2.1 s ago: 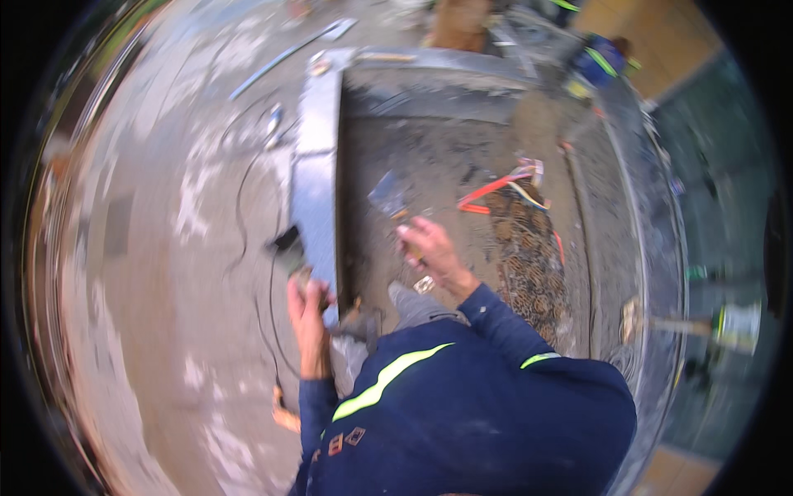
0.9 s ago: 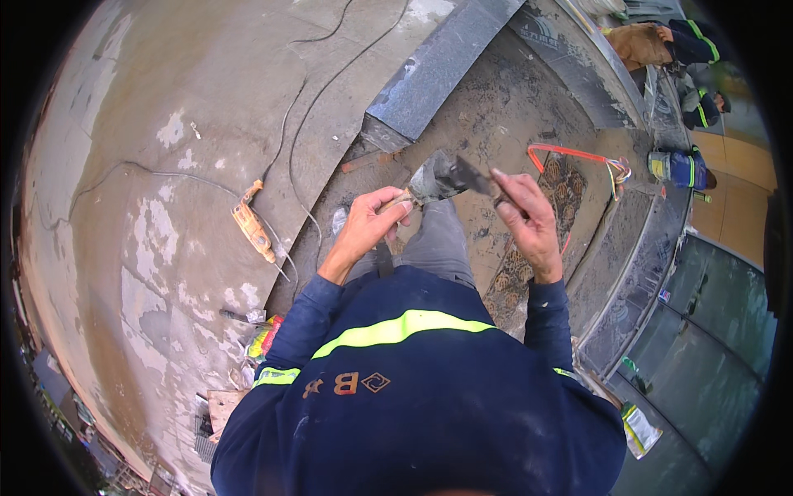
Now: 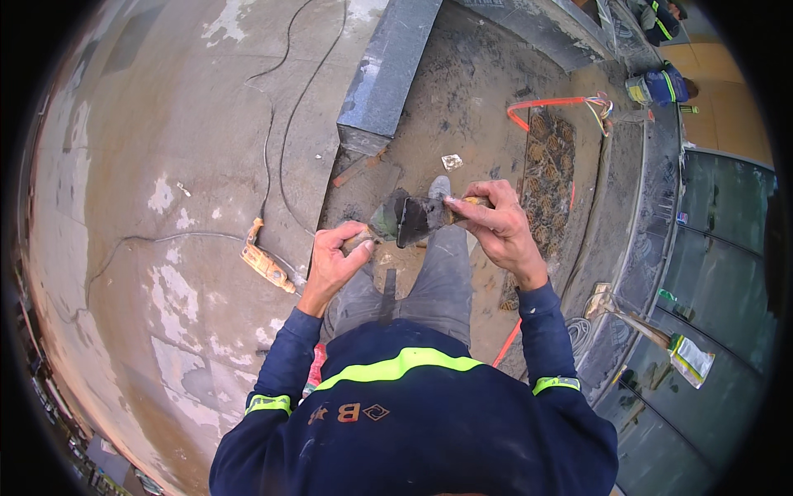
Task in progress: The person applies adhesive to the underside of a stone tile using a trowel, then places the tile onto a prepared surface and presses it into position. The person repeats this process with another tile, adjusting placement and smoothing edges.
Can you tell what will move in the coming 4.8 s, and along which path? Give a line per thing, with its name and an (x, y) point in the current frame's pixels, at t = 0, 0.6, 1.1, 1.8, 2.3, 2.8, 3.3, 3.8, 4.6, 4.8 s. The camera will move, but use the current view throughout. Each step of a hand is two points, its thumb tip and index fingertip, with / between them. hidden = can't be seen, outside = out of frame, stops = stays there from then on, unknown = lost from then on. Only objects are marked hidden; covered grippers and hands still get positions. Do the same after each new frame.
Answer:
wide putty knife with pale wooden handle: (374, 231) (361, 224) (374, 185) (399, 188) (452, 176) (394, 191) (346, 199) (363, 211) (521, 72) (537, 70)
narrower putty knife with amber-brown handle: (444, 212) (459, 202) (495, 220) (499, 241) (494, 222) (471, 213) (485, 216) (458, 227) (555, 37) (556, 25)
left hand: (368, 244)/(368, 234) (353, 242)/(352, 232) (371, 208)/(373, 198) (398, 213)/(401, 204) (446, 213)/(448, 189) (386, 220)/(389, 200) (335, 215)/(341, 220) (350, 223)/(355, 225) (526, 83)/(521, 85) (541, 81)/(532, 82)
right hand: (464, 225)/(449, 202) (483, 209)/(465, 194) (499, 238)/(493, 220) (500, 258)/(491, 241) (496, 245)/(477, 236) (471, 241)/(453, 222) (490, 254)/(492, 211) (486, 242)/(472, 227) (570, 43)/(562, 36) (564, 31)/(553, 19)

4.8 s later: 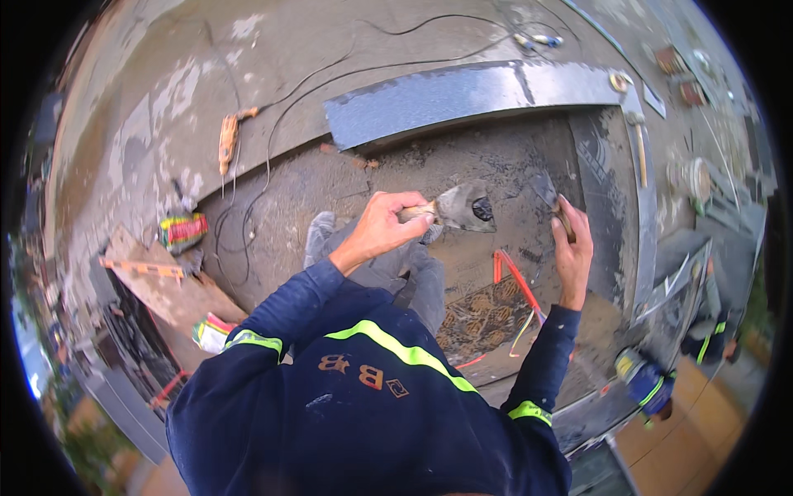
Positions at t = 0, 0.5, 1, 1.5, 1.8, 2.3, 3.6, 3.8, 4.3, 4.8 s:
wide putty knife with pale wooden handle: (442, 210) (343, 225) (311, 218) (332, 195) (332, 201) (346, 201) (348, 205) (348, 205) (348, 204) (347, 190)
narrower putty knife with amber-brown handle: (554, 205) (442, 188) (367, 165) (371, 160) (375, 166) (376, 178) (362, 147) (361, 146) (363, 144) (371, 146)
left hand: (425, 220)/(423, 214) (341, 238)/(337, 234) (309, 226)/(308, 226) (332, 203)/(329, 204) (334, 208)/(328, 207) (347, 208)/(339, 207) (349, 213)/(342, 212) (350, 212)/(342, 211) (350, 212)/(342, 211) (348, 199)/(345, 197)
right hand: (555, 220)/(558, 197) (445, 196)/(445, 183) (374, 168)/(372, 156) (376, 163)/(374, 153) (380, 171)/(380, 162) (384, 177)/(380, 171) (366, 148)/(365, 138) (367, 147)/(366, 138) (368, 145)/(368, 137) (377, 147)/(376, 140)

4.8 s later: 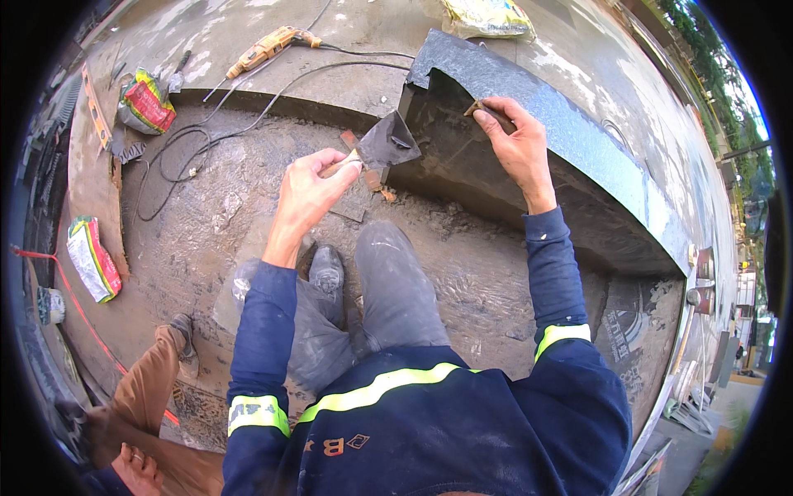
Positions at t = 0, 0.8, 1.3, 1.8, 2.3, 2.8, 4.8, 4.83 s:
wide putty knife with pale wooden handle: (364, 153) (310, 138) (302, 145) (303, 145) (307, 140) (353, 152) (360, 168) (361, 168)
narrower putty knife with amber-brown handle: (470, 105) (414, 139) (402, 129) (395, 125) (403, 132) (428, 174) (458, 82) (457, 83)
left hand: (355, 165)/(348, 166) (299, 149)/(305, 152) (293, 155)/(298, 158) (291, 157)/(297, 158) (296, 151)/(301, 151) (341, 162)/(343, 167) (351, 181)/(339, 173) (350, 182)/(340, 173)
right hand: (480, 111)/(483, 102) (423, 148)/(412, 147) (412, 135)/(397, 133) (403, 132)/(388, 131) (410, 135)/(400, 138) (445, 172)/(432, 173) (461, 78)/(464, 80) (461, 79)/(464, 82)

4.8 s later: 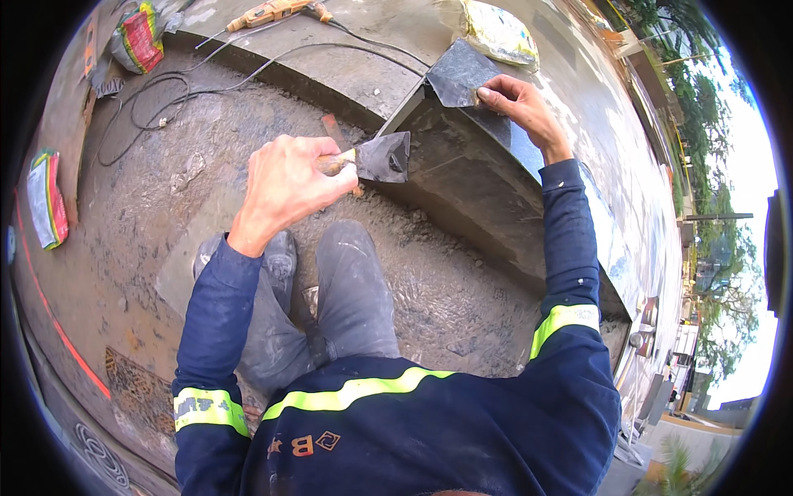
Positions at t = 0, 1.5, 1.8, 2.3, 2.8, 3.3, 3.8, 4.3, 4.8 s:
wide putty knife with pale wooden handle: (359, 157) (358, 152) (359, 151) (358, 152) (358, 151) (358, 149) (367, 148) (311, 79) (322, 60)
narrower putty knife with amber-brown handle: (475, 95) (495, 92) (470, 86) (465, 86) (468, 86) (473, 87) (462, 142) (445, 164) (364, 178)
left hand: (346, 170)/(333, 157) (347, 164)/(332, 152) (348, 166)/(335, 155) (347, 163)/(331, 151) (345, 164)/(333, 154) (345, 162)/(331, 151) (354, 158)/(347, 157) (295, 91)/(304, 96) (308, 71)/(318, 78)
right hand: (482, 94)/(480, 96) (502, 88)/(507, 90) (479, 84)/(480, 85) (473, 85)/(477, 85) (475, 84)/(479, 84) (480, 85)/(484, 87) (481, 140)/(481, 138) (455, 175)/(453, 161) (363, 189)/(369, 178)

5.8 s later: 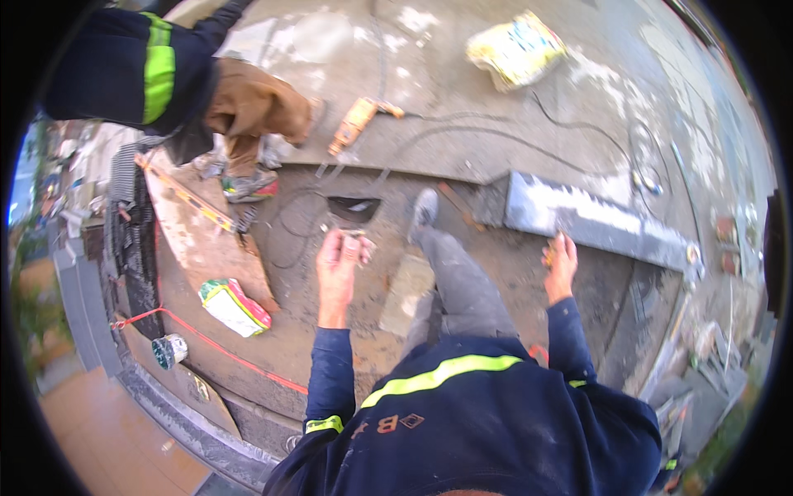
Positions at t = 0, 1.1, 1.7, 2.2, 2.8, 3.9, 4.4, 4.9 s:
wide putty knife with pale wooden handle: (349, 226) (404, 117) (485, 132) (453, 248) (429, 241) stops
narrower putty knife with amber-brown handle: (559, 236) (532, 277) (448, 271) (458, 230) (479, 213) (488, 219) stops
left hand: (353, 242)/(358, 236) (396, 114)/(398, 119) (479, 125)/(477, 131) (454, 234)/(460, 235) (431, 231)/(432, 234) stops
right hand: (560, 237)/(559, 233) (530, 276)/(529, 277) (449, 272)/(450, 272) (461, 229)/(460, 230) (480, 211)/(480, 214) (488, 219)/(489, 226) (488, 219)/(489, 223) (489, 216)/(489, 218)

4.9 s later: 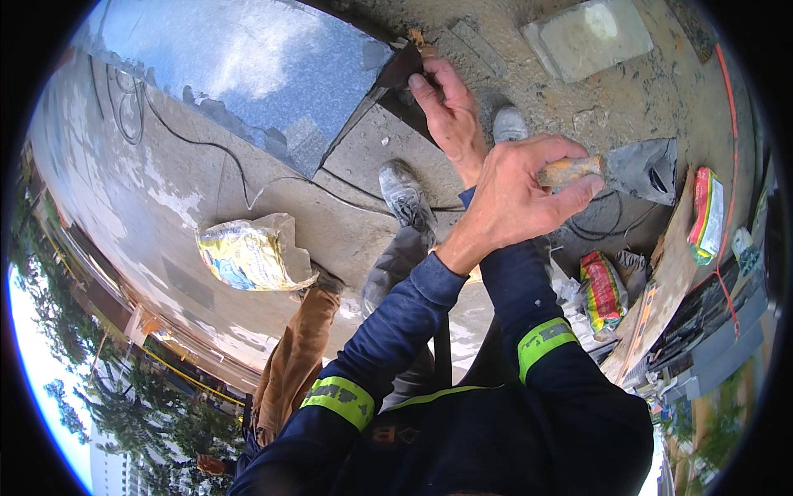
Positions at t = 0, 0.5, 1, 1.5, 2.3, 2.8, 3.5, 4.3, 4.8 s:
wide putty knife with pale wooden handle: (610, 167) (599, 195) (607, 329) hidden hidden hidden hidden hidden hidden
narrower putty knife with amber-brown handle: (413, 72) (463, 114) (735, 322) hidden hidden (151, 48) (308, 84) (291, 32) (323, 74)
left hand: (590, 188)/(576, 158) (574, 220)/(569, 183) (577, 375)/(569, 317) outside/(679, 392) unknown
right hand: (411, 79)/(412, 71) (472, 123)/(472, 114) (732, 345)/(736, 292) unknown

